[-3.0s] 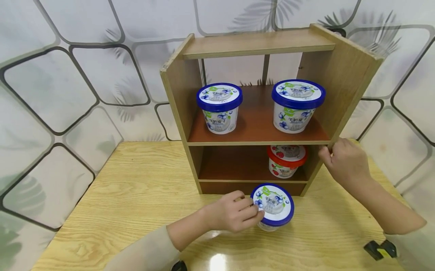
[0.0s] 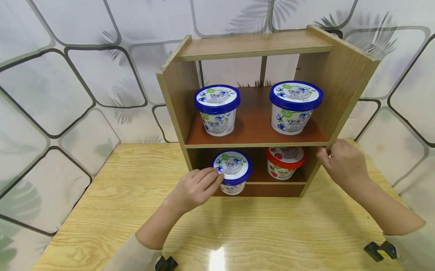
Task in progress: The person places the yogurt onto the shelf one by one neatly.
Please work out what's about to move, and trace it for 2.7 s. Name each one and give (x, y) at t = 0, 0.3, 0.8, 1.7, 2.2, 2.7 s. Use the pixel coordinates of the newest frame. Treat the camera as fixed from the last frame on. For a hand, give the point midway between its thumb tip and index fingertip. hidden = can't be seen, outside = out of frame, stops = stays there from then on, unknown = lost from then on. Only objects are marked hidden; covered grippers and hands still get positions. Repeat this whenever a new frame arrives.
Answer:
blue-lidded yogurt tub: (232, 172) (229, 171) (227, 168) (225, 163) (224, 162) hidden
left hand: (222, 176) (221, 175) (220, 172) (215, 166) (214, 164) unknown

